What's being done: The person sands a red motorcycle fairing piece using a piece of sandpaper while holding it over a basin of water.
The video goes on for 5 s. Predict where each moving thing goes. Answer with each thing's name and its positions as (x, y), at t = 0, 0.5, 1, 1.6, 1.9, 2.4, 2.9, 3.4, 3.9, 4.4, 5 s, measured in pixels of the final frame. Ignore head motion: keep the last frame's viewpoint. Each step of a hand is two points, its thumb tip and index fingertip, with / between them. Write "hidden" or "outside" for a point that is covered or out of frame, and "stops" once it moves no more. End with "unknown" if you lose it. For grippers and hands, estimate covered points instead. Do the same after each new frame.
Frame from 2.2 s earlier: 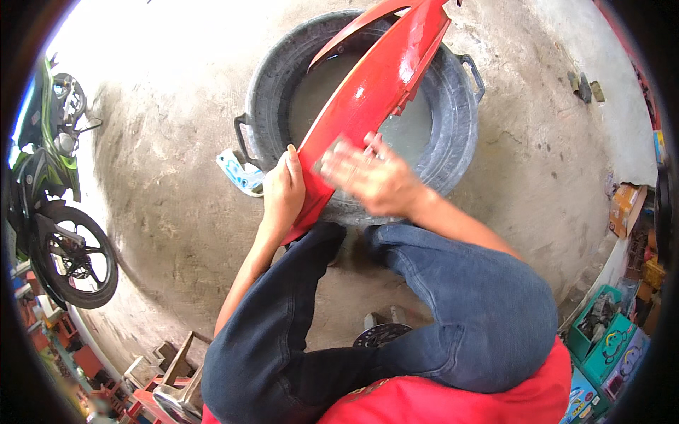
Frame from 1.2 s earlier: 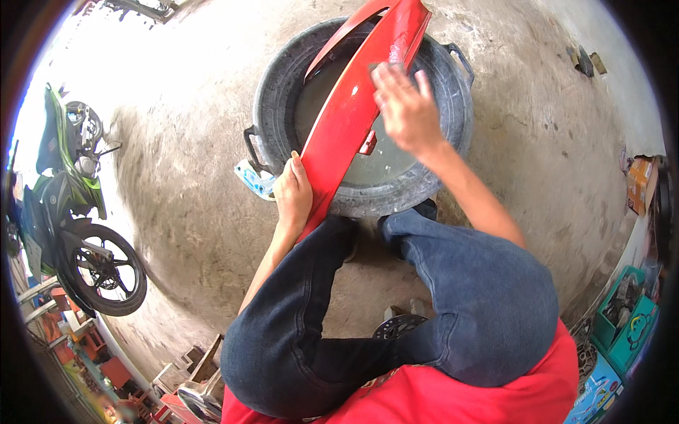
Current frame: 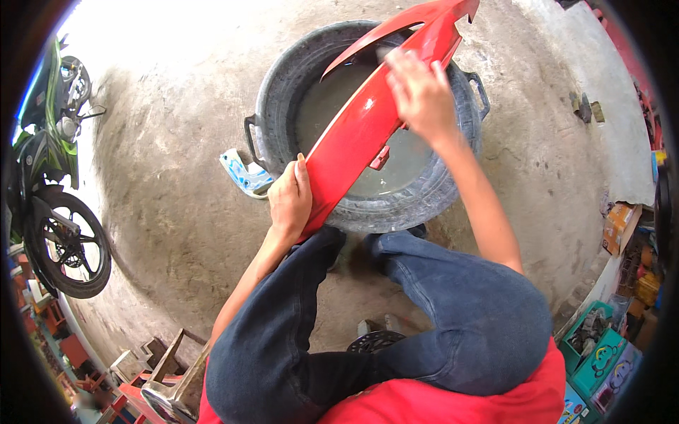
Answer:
piece of sandpaper: (392, 57) (421, 57) (420, 62) (333, 180) (403, 63) (340, 108) (331, 169) (360, 152) (415, 96) (365, 160) (399, 66)
right hand: (391, 79)/(390, 56) (418, 75)/(418, 53) (416, 90)/(414, 62) (354, 191)/(333, 171) (398, 91)/(396, 65) (351, 139)/(337, 110) (348, 200)/(330, 178) (372, 181)/(356, 160) (415, 123)/(411, 96) (374, 193)/(360, 172) (399, 92)/(391, 70)

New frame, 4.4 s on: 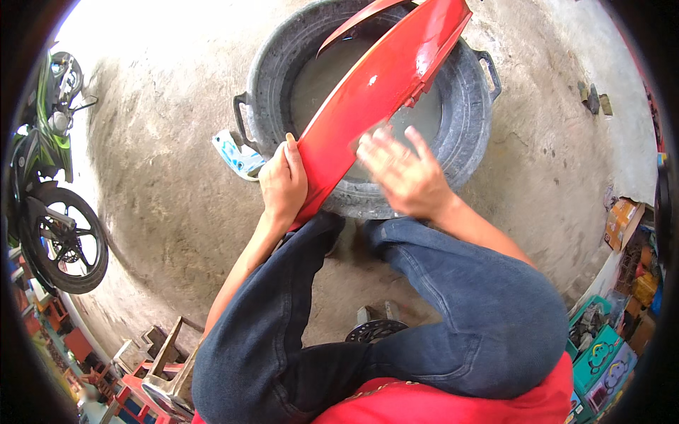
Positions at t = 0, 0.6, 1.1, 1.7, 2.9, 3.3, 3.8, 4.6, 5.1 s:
piece of sandpaper: (368, 140) (408, 39) (389, 31) (325, 129) (366, 127) (364, 111) (323, 160) (321, 143) (335, 142)
right hand: (377, 176)/(362, 152) (407, 66)/(399, 43) (394, 58)/(387, 32) (334, 166)/(318, 140) (376, 159)/(359, 137) (372, 147)/(357, 121) (335, 177)/(320, 152) (336, 169)/(319, 140) (353, 157)/(336, 132)

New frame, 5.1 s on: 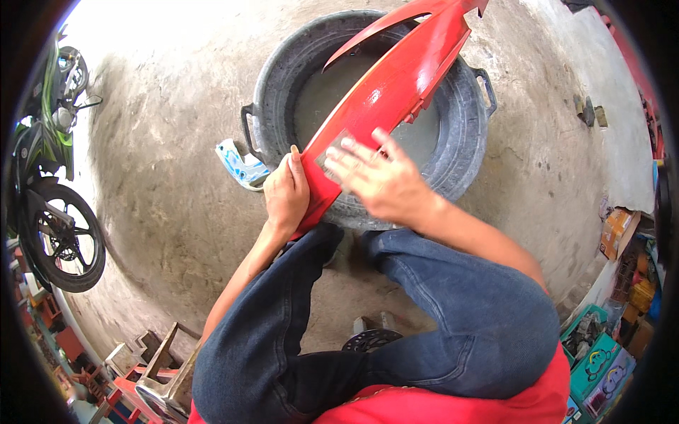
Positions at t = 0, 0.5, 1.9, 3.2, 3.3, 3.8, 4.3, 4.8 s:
piece of sandpaper: (336, 155) (347, 104) (419, 58) (406, 57) (355, 118) (350, 157) (406, 94) (375, 89)
right hand: (353, 169)/(337, 145) (353, 135)/(341, 109) (414, 83)/(409, 60) (406, 88)/(401, 58) (365, 154)/(349, 124) (368, 190)/(344, 169) (402, 122)/(401, 94) (376, 123)/(366, 91)

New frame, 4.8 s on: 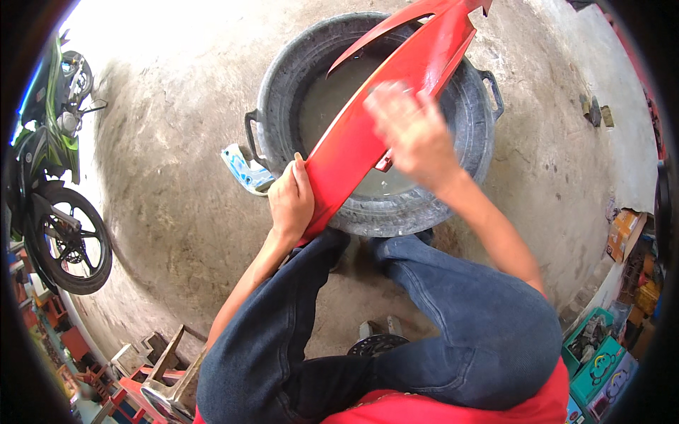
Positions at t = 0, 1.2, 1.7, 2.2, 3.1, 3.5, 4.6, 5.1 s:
piece of sandpaper: (382, 96) (363, 121) (396, 84) (341, 154) (399, 77) (351, 120) (342, 153) (378, 127)
right hand: (383, 130)/(372, 99) (378, 153)/(354, 129) (396, 119)/(382, 87) (363, 170)/(338, 146) (398, 107)/(390, 77) (361, 147)/(342, 120) (354, 181)/(333, 157) (383, 161)/(366, 133)

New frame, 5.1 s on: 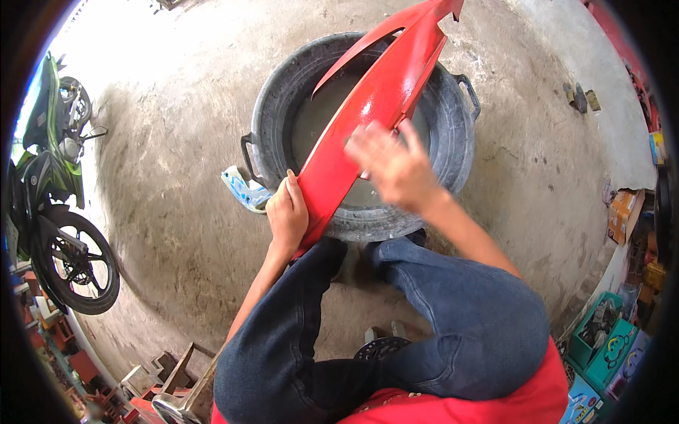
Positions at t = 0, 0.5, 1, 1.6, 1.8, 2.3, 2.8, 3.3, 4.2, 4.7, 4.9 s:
piece of sandpaper: (361, 139) (389, 105) (341, 121) (322, 183) (387, 75) (361, 109) (365, 117) (361, 103) (328, 161) (358, 114) (348, 133)
right hand: (368, 170)/(350, 146) (392, 131)/(388, 105) (351, 148)/(336, 124) (339, 212)/(316, 194) (387, 103)/(379, 73) (356, 146)/(348, 114) (357, 150)/(367, 97) (368, 123)/(357, 97) (346, 190)/(325, 167) (358, 145)/(346, 123) (368, 137)/(355, 115)

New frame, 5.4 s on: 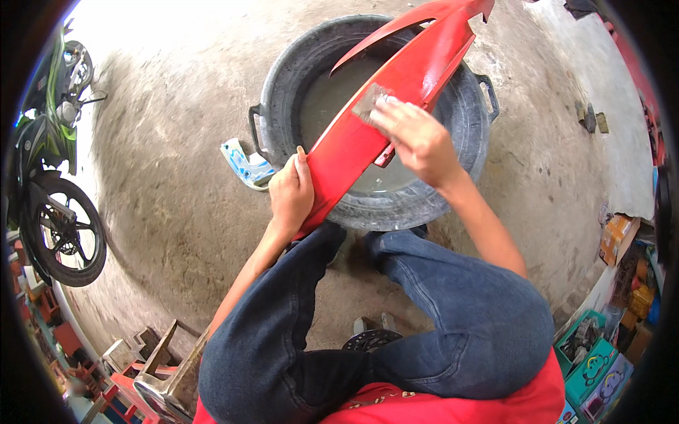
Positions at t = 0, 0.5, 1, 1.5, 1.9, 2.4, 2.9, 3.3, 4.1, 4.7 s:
piece of sandpaper: (372, 104) (375, 99) (374, 103) (347, 137) (366, 94) (346, 121) (342, 133) (401, 162) (393, 144) (385, 127)
right hand: (389, 139)/(376, 115) (392, 126)/(391, 114) (385, 128)/(381, 100) (374, 147)/(353, 126) (390, 117)/(371, 94) (373, 140)/(358, 119) (373, 145)/(353, 123) (413, 164)/(402, 169) (383, 153)/(386, 152) (402, 147)/(400, 126)

